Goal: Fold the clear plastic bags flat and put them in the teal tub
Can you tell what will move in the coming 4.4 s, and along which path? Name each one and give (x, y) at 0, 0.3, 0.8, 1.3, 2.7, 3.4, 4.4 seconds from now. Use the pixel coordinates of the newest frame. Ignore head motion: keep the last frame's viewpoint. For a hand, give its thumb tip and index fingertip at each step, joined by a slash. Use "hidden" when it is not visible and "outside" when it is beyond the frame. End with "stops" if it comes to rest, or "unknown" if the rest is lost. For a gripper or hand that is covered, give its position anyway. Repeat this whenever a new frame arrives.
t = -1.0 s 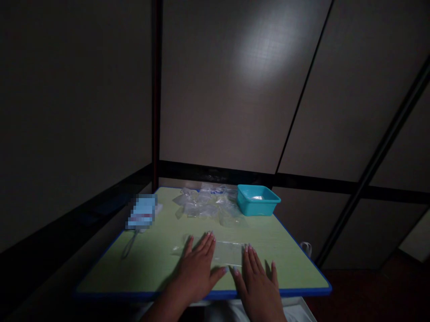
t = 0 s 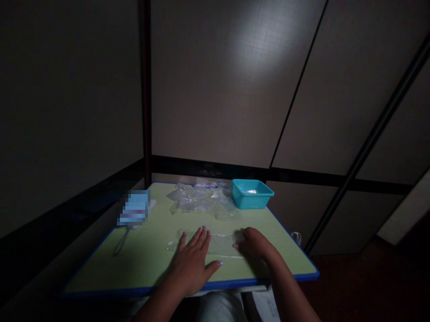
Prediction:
clear plastic bag: (213, 243) (210, 245) (192, 242) (179, 235) (184, 233) (191, 240) (212, 247)
right hand: (238, 247)/(243, 243) (238, 243)/(245, 248) (221, 222)/(228, 230) (195, 215)/(197, 221) (212, 223)/(211, 221) (250, 238)/(242, 237) (243, 252)/(242, 235)

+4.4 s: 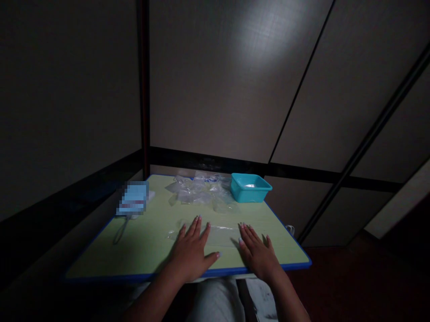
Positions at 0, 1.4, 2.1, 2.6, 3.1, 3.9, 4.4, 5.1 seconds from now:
clear plastic bag: (214, 236) (212, 236) (213, 233) (208, 224) (199, 228) stops
left hand: (219, 254)/(211, 224) (219, 254)/(211, 225) (212, 263)/(217, 244) (210, 262)/(213, 249) unknown
right hand: (241, 242)/(240, 226) (227, 251)/(234, 236) (235, 243)/(240, 229) (222, 237)/(225, 215) (209, 250)/(212, 223) (219, 248)/(212, 221) (218, 244)/(214, 221) (218, 247)/(209, 221)

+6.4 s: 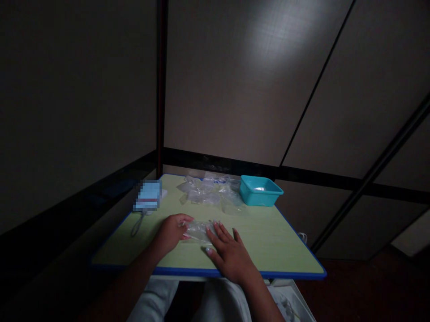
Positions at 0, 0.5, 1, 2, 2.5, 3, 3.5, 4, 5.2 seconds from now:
clear plastic bag: (200, 231) (205, 234) (205, 233) (207, 233) (204, 232) (206, 233) (206, 234) (211, 208) (202, 206)
left hand: (191, 225)/(194, 221) (204, 237)/(207, 221) (217, 255)/(210, 231) (217, 241)/(212, 224) (201, 239)/(199, 220) (198, 235)/(200, 221) (206, 250)/(205, 216) (207, 212)/(208, 219) (204, 202)/(209, 204)
right hand: (209, 251)/(208, 229) (209, 252)/(211, 227) (212, 254)/(213, 227) (210, 252)/(213, 226) (221, 250)/(219, 229) (223, 253)/(217, 244) (225, 247)/(214, 243) (225, 193)/(220, 201) (209, 195)/(207, 201)

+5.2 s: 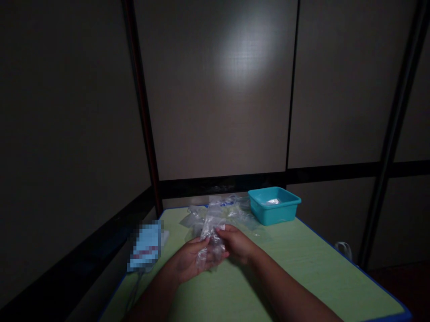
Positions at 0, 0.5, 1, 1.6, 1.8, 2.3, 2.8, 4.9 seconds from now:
clear plastic bag: (210, 244) (211, 241) (212, 234) (210, 245) (210, 247) (212, 241) (215, 240) (221, 255)
left hand: (211, 238)/(218, 239) (210, 238)/(216, 240) (205, 231)/(211, 231) (208, 239)/(210, 239) (208, 240)/(210, 239) (212, 244)/(215, 242) (216, 250)/(216, 248) (227, 268)/(213, 247)

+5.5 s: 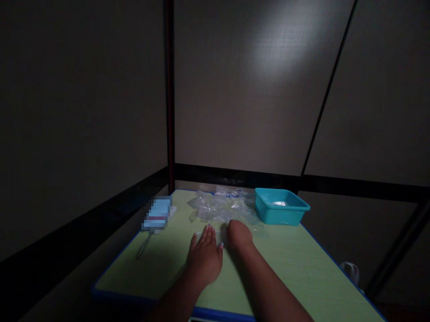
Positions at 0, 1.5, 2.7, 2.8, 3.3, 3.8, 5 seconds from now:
clear plastic bag: (217, 236) (211, 234) (214, 240) (212, 239) (211, 243) stops
left hand: (220, 245)/(215, 229) (231, 252)/(218, 234) (213, 233)/(211, 235) (206, 227)/(207, 234) (202, 236)/(200, 240) (208, 246)/(211, 233) (205, 242)/(208, 233)
right hand: (230, 229)/(230, 229) (213, 228)/(212, 222) (219, 236)/(215, 227) (220, 236)/(215, 228) (217, 237)/(213, 228) (216, 237)/(213, 229) (215, 229)/(216, 229)

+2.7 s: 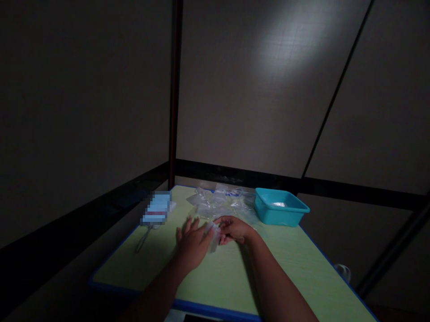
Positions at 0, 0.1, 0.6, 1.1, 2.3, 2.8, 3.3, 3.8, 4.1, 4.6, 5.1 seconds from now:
left hand: (213, 230)/(210, 232) (206, 224)/(206, 231) (202, 233)/(200, 237) (207, 243)/(210, 230) (204, 239)/(207, 230) (205, 243)/(206, 229) (209, 248)/(204, 228) (205, 237)/(203, 225) (204, 242)/(203, 228) (206, 240)/(207, 227) (204, 234)/(208, 221)
right hand: (219, 233)/(215, 225) (219, 234)/(214, 225) (216, 235)/(213, 226) (215, 234)/(213, 226) (214, 226)/(215, 227) (219, 250)/(219, 243) (218, 234)/(218, 234) (217, 246)/(215, 232) (218, 248)/(215, 231) (218, 236)/(215, 235) (218, 239)/(216, 233)

